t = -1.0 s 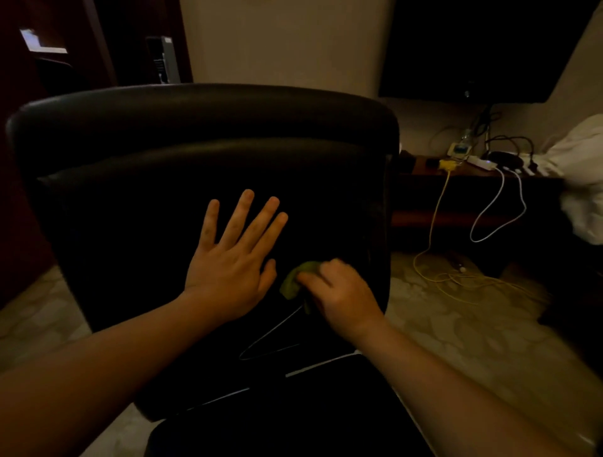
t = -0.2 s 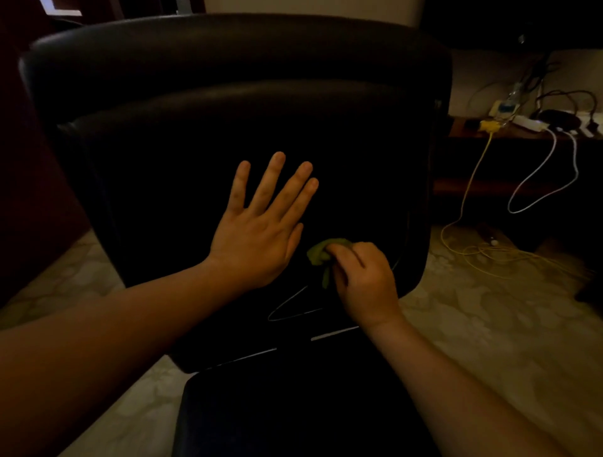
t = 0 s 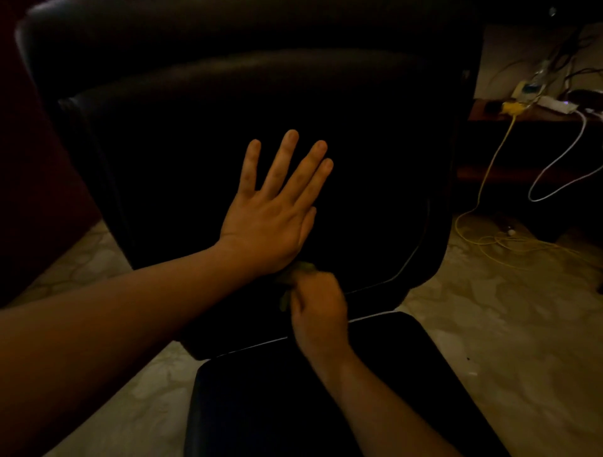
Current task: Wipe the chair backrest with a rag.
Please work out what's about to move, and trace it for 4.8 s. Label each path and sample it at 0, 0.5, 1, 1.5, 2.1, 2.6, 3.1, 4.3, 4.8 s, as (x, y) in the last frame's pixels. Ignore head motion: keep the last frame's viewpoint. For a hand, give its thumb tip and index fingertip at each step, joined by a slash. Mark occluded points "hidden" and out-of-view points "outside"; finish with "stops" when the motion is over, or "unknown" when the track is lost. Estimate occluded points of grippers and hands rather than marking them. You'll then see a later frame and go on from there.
green rag: (293, 279) (371, 217) (375, 250) (354, 288) (291, 310) (421, 144) (456, 87) (426, 205) (235, 101)
black office chair: (278, 231) (286, 236) (303, 249) (303, 249) (297, 249) (290, 239) (280, 230) (265, 237) (278, 249)
left hand: (319, 210)/(327, 154) (326, 209)/(333, 153) (356, 234)/(377, 187) (353, 233)/(373, 187) (352, 234)/(372, 187) (352, 232)/(371, 181) (355, 236)/(371, 184) (349, 237)/(363, 183) (271, 307)/(295, 260)
right hand: (300, 287)/(293, 281) (385, 224)/(382, 212) (381, 253)/(381, 256) (360, 292)/(356, 285) (300, 315)/(296, 315) (444, 146)/(430, 137) (473, 106)/(459, 84) (437, 210)/(427, 207) (250, 123)/(244, 98)

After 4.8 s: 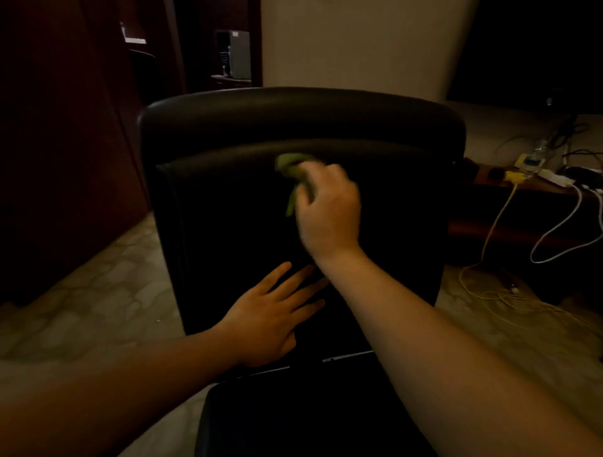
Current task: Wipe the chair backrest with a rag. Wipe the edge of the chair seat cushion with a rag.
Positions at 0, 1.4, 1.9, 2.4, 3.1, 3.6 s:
green rag: (295, 172) (338, 426) outside outside hidden outside
black office chair: (306, 283) (324, 357) (321, 383) (326, 432) outside outside
left hand: (295, 331)/(318, 293) outside/(271, 441) outside/(271, 447) outside outside outside
right hand: (303, 188)/(301, 170) (351, 441)/(342, 427) outside outside unknown

